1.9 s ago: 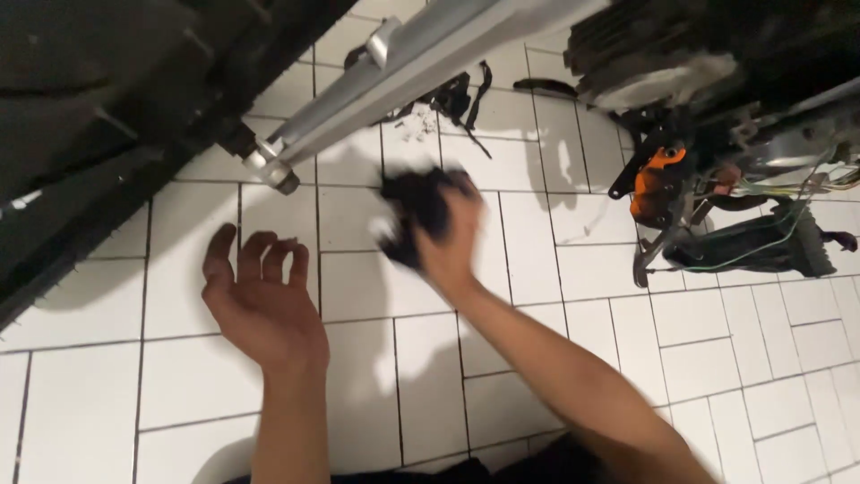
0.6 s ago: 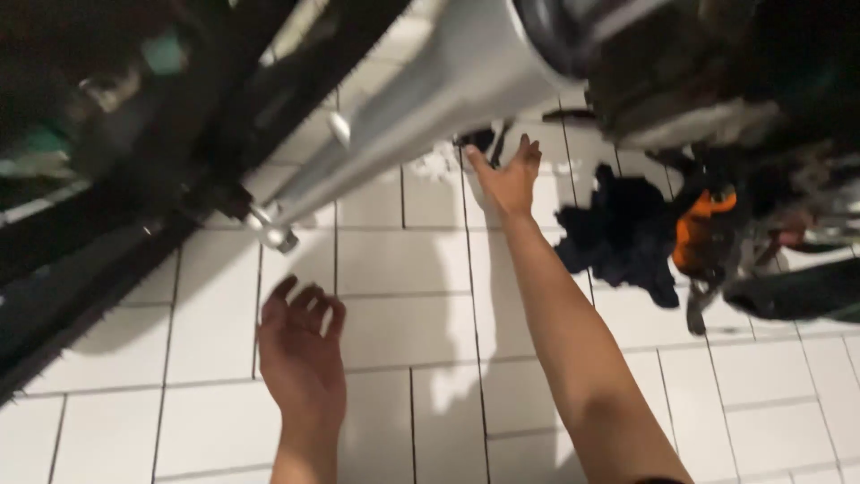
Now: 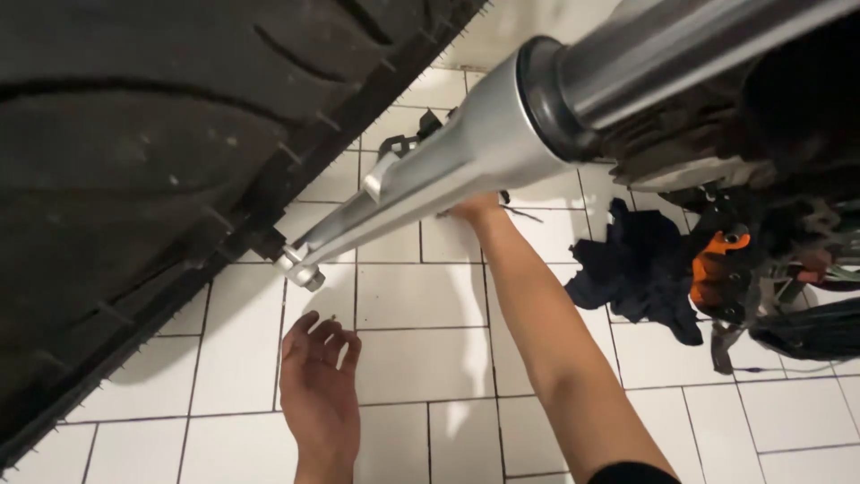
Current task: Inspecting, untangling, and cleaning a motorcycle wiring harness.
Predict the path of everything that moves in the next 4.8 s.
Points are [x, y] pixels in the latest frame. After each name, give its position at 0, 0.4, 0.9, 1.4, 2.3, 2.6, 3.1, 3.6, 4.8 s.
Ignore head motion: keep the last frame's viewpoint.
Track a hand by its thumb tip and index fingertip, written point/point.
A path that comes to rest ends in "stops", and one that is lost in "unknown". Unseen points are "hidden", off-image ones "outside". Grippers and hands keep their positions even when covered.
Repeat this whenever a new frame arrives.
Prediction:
black plastic housing: [410, 137] [413, 138] [417, 139] [404, 321] [383, 321] [379, 325] [375, 315] [396, 331] [396, 344]
bunch of black tape scraps: [500, 202] [468, 213] [493, 205] [493, 205] [493, 205] [471, 196] [466, 206] [497, 244] [490, 233]
left hand: [295, 336]/[314, 311] [304, 331]/[317, 309] [321, 332]/[333, 308] [390, 332]/[358, 293] [375, 324]/[383, 306] [381, 321]/[368, 293] [374, 303]/[366, 290] [390, 320]/[379, 311] [367, 341]/[355, 335]
right hand: [444, 172]/[446, 149] [464, 175]/[473, 151] [444, 153]/[445, 141] [418, 310]/[421, 311] [485, 127]/[507, 98] [478, 183]/[497, 154] [456, 160]/[457, 156] [425, 131]/[426, 114] [464, 189]/[466, 179]

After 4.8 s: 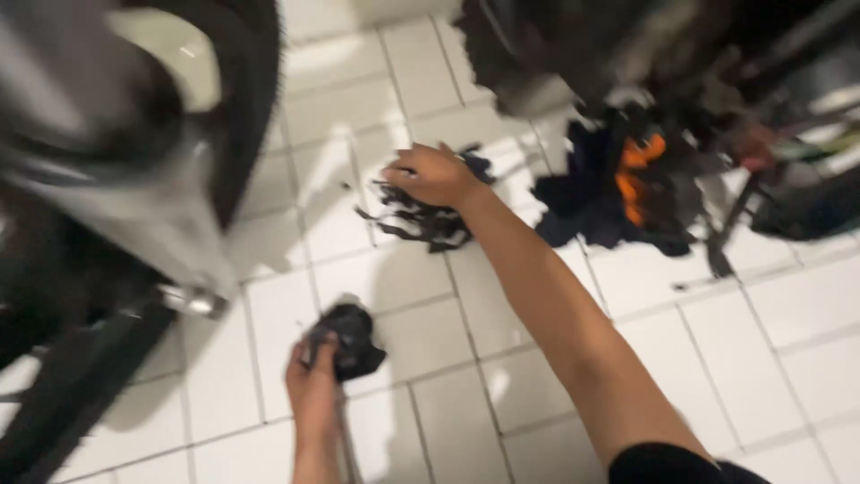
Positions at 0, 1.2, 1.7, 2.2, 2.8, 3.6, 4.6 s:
black plastic housing: [345, 342] [445, 292] stops
bunch of black tape scraps: [425, 212] [438, 216] [440, 221] [466, 203] [473, 206] [438, 212] [425, 202]
left hand: [329, 343]/[325, 340] [385, 183]/[374, 181] [420, 208]/[415, 206] [409, 215]/[403, 207] [430, 235]/[421, 223] [411, 211]/[427, 206] [388, 202]/[409, 197]
right hand: [391, 177]/[399, 165] [453, 231]/[453, 162] [432, 263]/[426, 202] [455, 202]/[458, 192] [462, 210]/[462, 211] [444, 202]/[443, 194] [452, 196]/[440, 172]

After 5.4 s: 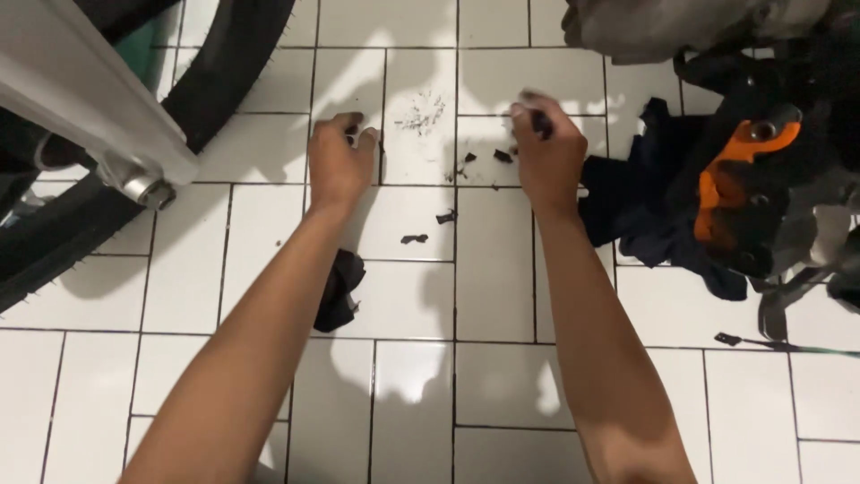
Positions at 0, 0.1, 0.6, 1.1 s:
bunch of black tape scraps: [539, 125] [512, 140] [482, 145] [458, 162]
left hand: [375, 131]/[365, 113] [376, 148]/[364, 127] [393, 176]/[392, 164] [401, 172]/[399, 169]
right hand: [517, 106]/[524, 91] [495, 130]/[501, 119] [468, 145]/[474, 134] [460, 164]/[454, 153]

